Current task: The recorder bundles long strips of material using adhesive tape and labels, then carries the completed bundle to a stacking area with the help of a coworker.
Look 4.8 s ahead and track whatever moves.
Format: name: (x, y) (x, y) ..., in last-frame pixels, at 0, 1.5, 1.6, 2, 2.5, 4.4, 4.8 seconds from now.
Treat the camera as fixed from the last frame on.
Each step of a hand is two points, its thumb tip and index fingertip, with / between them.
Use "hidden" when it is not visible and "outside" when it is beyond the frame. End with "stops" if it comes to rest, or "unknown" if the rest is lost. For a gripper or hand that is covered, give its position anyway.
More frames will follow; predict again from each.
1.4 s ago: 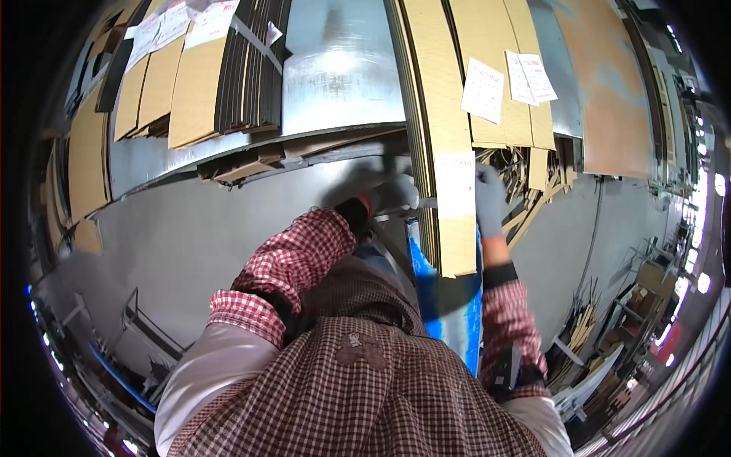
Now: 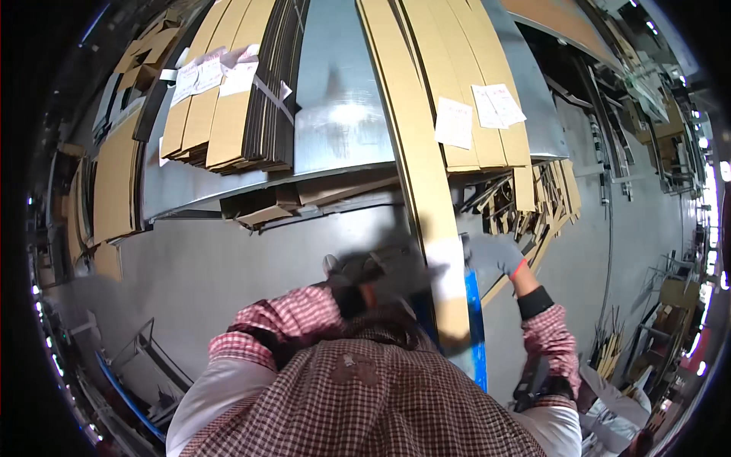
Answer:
labelled bundle of long tan strips: (420, 160) (424, 208) (430, 207) (446, 214) (451, 294) (447, 296) (457, 300)
white tape roll with blue core: (468, 249) (484, 236) (482, 239) (480, 214) (472, 227) (434, 261) (473, 237)
left hand: (428, 242)/(428, 232) (456, 246)/(468, 234) (458, 242)/(464, 231) (466, 234)/(462, 227) (448, 260)/(434, 228) (427, 250)/(443, 243) (469, 237)/(476, 212)
right hand: (462, 247)/(462, 242) (461, 249)/(474, 221) (484, 247)/(492, 222) (473, 220)/(476, 217) (467, 250)/(469, 246) (447, 248)/(476, 210) (485, 243)/(484, 223)

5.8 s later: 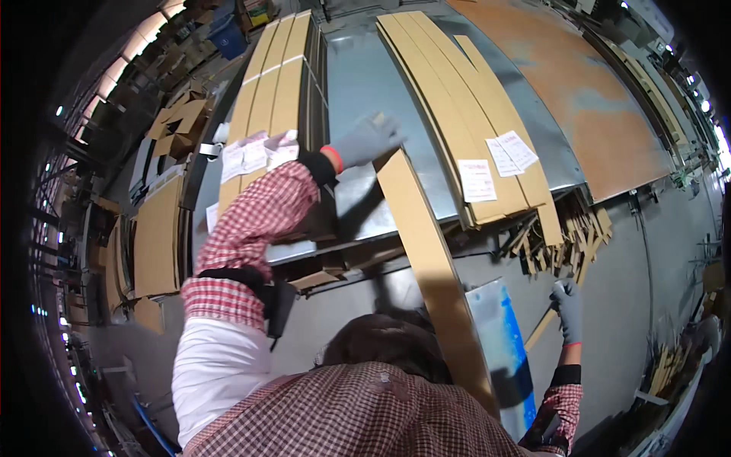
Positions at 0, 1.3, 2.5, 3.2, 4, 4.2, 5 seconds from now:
labelled bundle of long tan strips: (443, 291) (341, 138) stops
labelled bundle of long tan strips: (440, 103) (447, 115) (486, 181) (477, 195) (472, 181) (471, 180) (474, 174)
white tape roll with blue core: (560, 290) (565, 210) (533, 252) (523, 263) (521, 267) (527, 258) (527, 256)
left hand: (397, 173)/(407, 169) (472, 191)/(468, 189) (501, 288)/(473, 241) (476, 282)/(484, 270) (507, 276)/(508, 272) (512, 271)/(512, 266) (529, 266)/(527, 250)
right hand: (551, 288)/(551, 286) (543, 216)/(543, 210) (539, 275)/(523, 260) (498, 260)/(496, 252) (495, 274)/(523, 246) (497, 268)/(516, 249) (524, 258)/(527, 257)

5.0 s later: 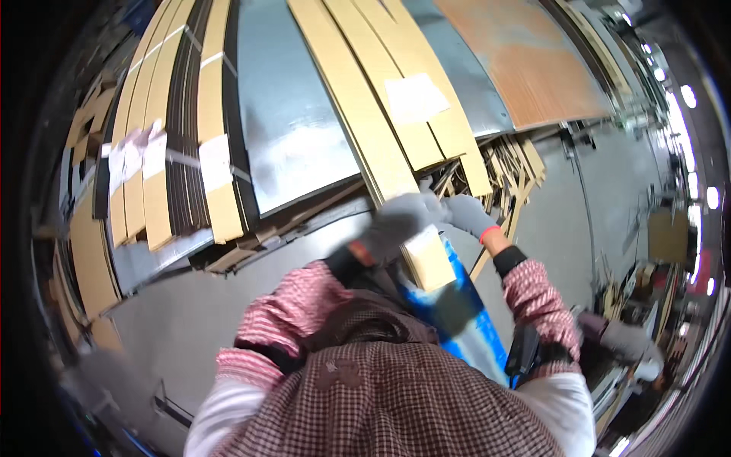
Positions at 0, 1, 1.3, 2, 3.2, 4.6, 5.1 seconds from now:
labelled bundle of long tan strips: (365, 126) (428, 205) (388, 203) (407, 206) (413, 296) (428, 300) (446, 291)
white tape roll with blue core: (445, 208) hidden hidden (452, 236) (440, 223) (453, 234) (454, 216)
left hand: (443, 228)/(440, 209) (365, 285)/(377, 241) (369, 250)/(368, 240) (436, 246)/(441, 233) (396, 254)/(380, 236) (434, 240)/(435, 225) (434, 234)/(431, 228)
right hand: (442, 211)/(446, 209) (402, 291)/(384, 275) (424, 224)/(426, 224) (422, 256)/(425, 237) (438, 242)/(429, 231) (424, 252)/(427, 225) (454, 215)/(457, 212)

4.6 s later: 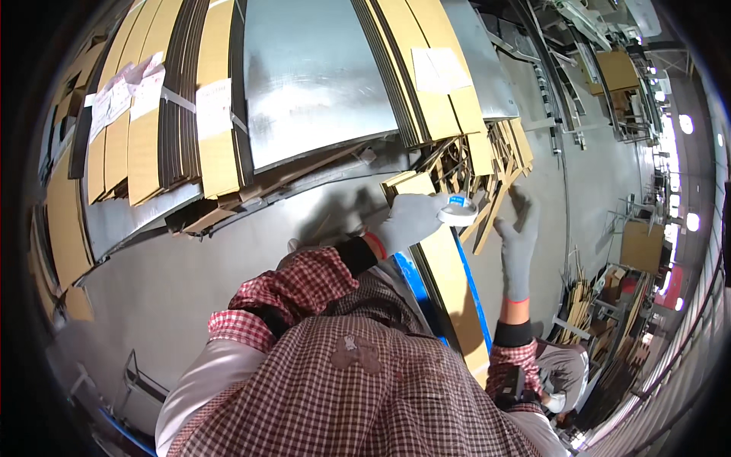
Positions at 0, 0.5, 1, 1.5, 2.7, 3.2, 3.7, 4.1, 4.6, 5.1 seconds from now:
labelled bundle of long tan strips: (443, 274) (465, 266) (426, 355) (420, 380) (549, 234) (195, 21) (205, 27) stops
labelled bundle of long tan strips: (409, 40) (409, 40) (409, 40) (409, 40) (409, 40) (409, 40) outside (400, 1) (386, 3) (394, 10)
single long tan strip: (472, 97) (472, 97) (472, 97) (472, 97) (472, 97) (472, 97) (472, 97) (462, 31) (474, 33) (492, 48)
white tape roll with blue core: (457, 211) (453, 193) hidden hidden hidden (297, 191) (493, 172) (497, 150) (501, 127) (463, 107)
left hand: (437, 215)/(439, 200) (439, 208)/(436, 202) (344, 291)/(380, 276) (344, 318)/(370, 292) (342, 39)/(434, 55) (263, 62)/(258, 49) (421, 101)/(413, 103) (418, 86)/(418, 92) (395, 98)/(399, 100) (402, 97)/(396, 98)
right hand: (432, 225)/(436, 198) (454, 193)/(456, 190) (457, 374)/(461, 364) (332, 325)/(354, 309) (569, 390)/(587, 396) (263, 206)/(284, 174) (494, 164)/(492, 160) (459, 88)/(457, 92) (464, 125)/(474, 114) (464, 105)/(460, 103)

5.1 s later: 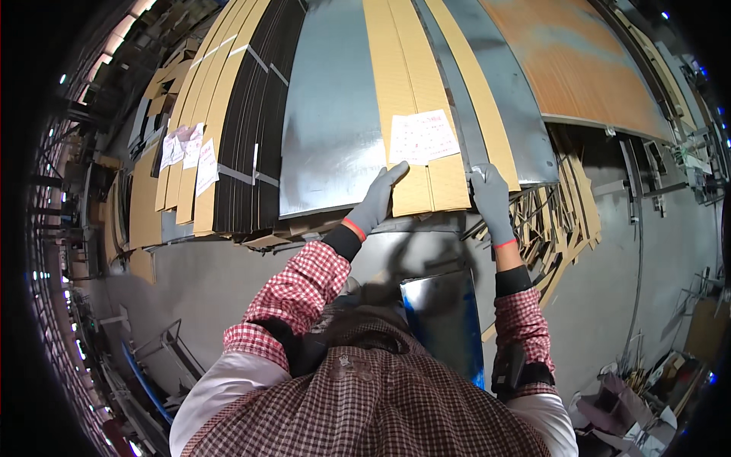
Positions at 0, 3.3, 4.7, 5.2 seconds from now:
labelled bundle of long tan strips: (391, 74) (418, 171) (386, 94) (386, 94)
left hand: (405, 164)/(412, 163) (404, 244)/(410, 237) (172, 217)/(173, 212) (209, 112)/(211, 108)
right hand: (477, 172)/(477, 169) (450, 259)/(449, 243) (298, 244)/(299, 243) (330, 312)/(329, 302)

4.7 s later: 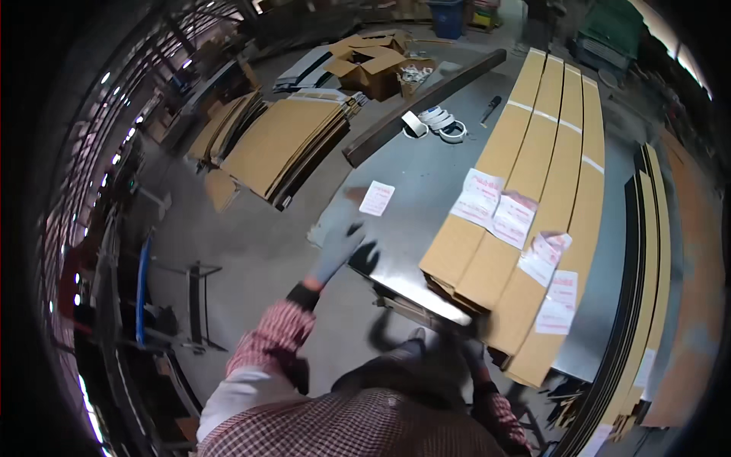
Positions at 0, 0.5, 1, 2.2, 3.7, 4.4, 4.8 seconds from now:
labelled bundle of long tan strips: (637, 297) (637, 297) (637, 297) (637, 297) (612, 362) (612, 354) (612, 330)
white tape roll with blue core: (452, 129) (450, 130) (539, 286) outside (547, 426) (601, 435) (601, 429)
left hand: (361, 235)/(361, 227) (445, 141)/(448, 138) (511, 259)/(515, 265) outside (536, 425)/(545, 418) (577, 448)/(590, 431) (601, 417)/(602, 407)
right hand: (458, 348)/(457, 344) (464, 430)/(465, 420) (567, 388)/(598, 350) outside (569, 438)/(602, 431) (593, 439)/(595, 437) (583, 423)/(584, 420)

